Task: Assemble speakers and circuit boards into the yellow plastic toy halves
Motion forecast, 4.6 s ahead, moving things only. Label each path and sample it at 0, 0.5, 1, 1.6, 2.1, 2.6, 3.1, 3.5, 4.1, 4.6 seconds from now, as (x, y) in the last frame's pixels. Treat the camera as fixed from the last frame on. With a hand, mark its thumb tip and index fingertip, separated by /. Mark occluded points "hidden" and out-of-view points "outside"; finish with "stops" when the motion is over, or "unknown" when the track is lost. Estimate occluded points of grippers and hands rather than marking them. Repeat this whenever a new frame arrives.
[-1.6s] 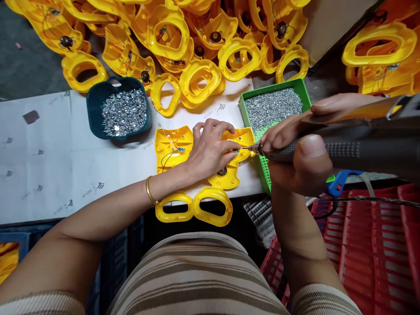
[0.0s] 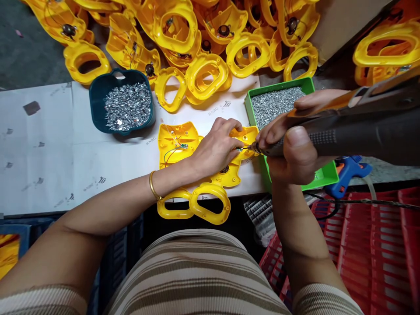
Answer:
electric screwdriver: hidden hidden (387, 157) (383, 209) (388, 222) (403, 265) (384, 258) (374, 262) hidden (318, 253)
yellow plastic toy half: (223, 173) (225, 172) (230, 171) stops
yellow plastic toy half: (177, 159) (177, 159) (177, 159) (184, 162) (189, 163) stops
left hand: (238, 148)/(241, 150) (239, 146)/(242, 148) (242, 148)/(241, 148) (204, 187)/(209, 155) (176, 144)/(177, 125) (143, 109)/(140, 106) (131, 95)/(129, 94) (198, 176)/(202, 152) (224, 193)/(230, 170) (223, 194)/(227, 184)

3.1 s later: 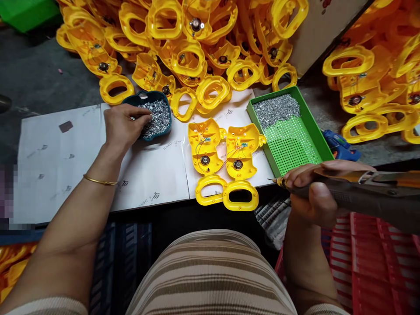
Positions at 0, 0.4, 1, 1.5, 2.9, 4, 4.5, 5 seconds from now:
electric screwdriver: (361, 194) (347, 184) (313, 186) (314, 185) (313, 175) (300, 158) (296, 165) (292, 174)
left hand: (151, 110)/(150, 109) (214, 169)/(216, 148) (237, 182)/(241, 161) (236, 183)/(238, 176) (243, 199)/(239, 179) (247, 194)/(245, 182) (238, 176)/(238, 175) (240, 177)/(238, 172)
right hand: (312, 184)/(310, 183) (318, 175)/(332, 155) (300, 180)/(305, 165) (298, 186)/(290, 177) (295, 171)/(299, 150) (273, 156)/(273, 144) unknown

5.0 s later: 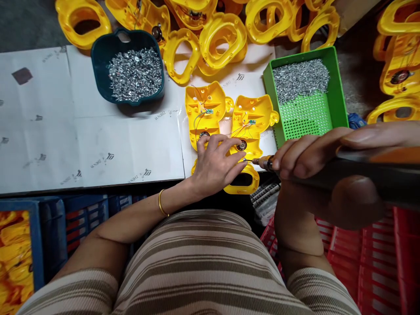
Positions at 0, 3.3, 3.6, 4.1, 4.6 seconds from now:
electric screwdriver: (354, 171) hidden (357, 179) (344, 173) hidden
left hand: (246, 161)/(245, 155) (238, 169)/(233, 165) (239, 169)/(235, 165) (240, 172)/(237, 160) (237, 168)/(235, 169)

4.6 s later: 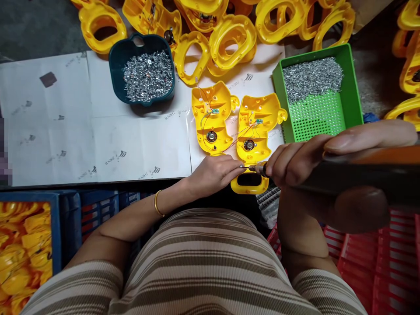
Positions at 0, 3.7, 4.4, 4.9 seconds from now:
electric screwdriver: hidden (351, 159) (317, 144) hidden
left hand: (244, 168)/(241, 170) (173, 81)/(164, 76) (187, 112)/(188, 104) (220, 157)/(229, 138)

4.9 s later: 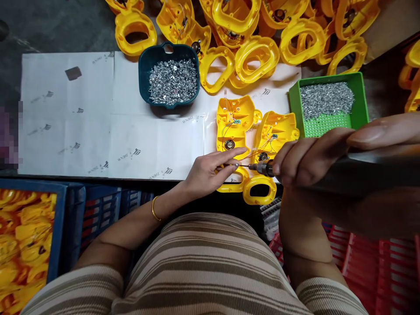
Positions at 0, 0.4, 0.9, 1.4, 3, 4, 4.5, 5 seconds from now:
electric screwdriver: (358, 173) (343, 171) (327, 169) (327, 146) (360, 115) (363, 147) hidden hidden
left hand: (236, 166)/(247, 149) (236, 168)/(248, 148) (237, 167)/(251, 148) (237, 171)/(238, 160) (206, 106)/(211, 102) (181, 72)/(184, 73) (231, 161)/(230, 159) (233, 166)/(233, 160)

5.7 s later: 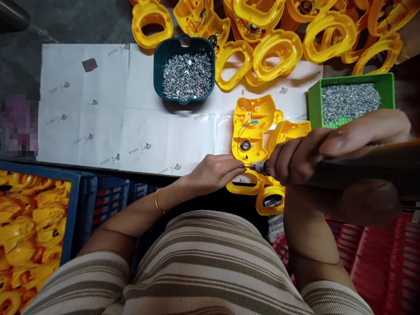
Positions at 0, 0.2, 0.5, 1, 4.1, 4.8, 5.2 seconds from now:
electric screwdriver: (358, 169) (355, 168) (355, 151) (332, 132) outside stops
yellow plastic toy half: (278, 156) (278, 156) (278, 156) (278, 156) (305, 192) (290, 186) (290, 183)
yellow plastic toy half: (247, 145) (247, 145) (247, 145) (246, 145) (262, 117) stops
left hand: (244, 168)/(243, 171) (246, 169)/(245, 168) (248, 185)/(245, 167) (250, 198)/(253, 171) (267, 182)/(284, 144) (276, 198)/(288, 154) (274, 194)/(288, 155)

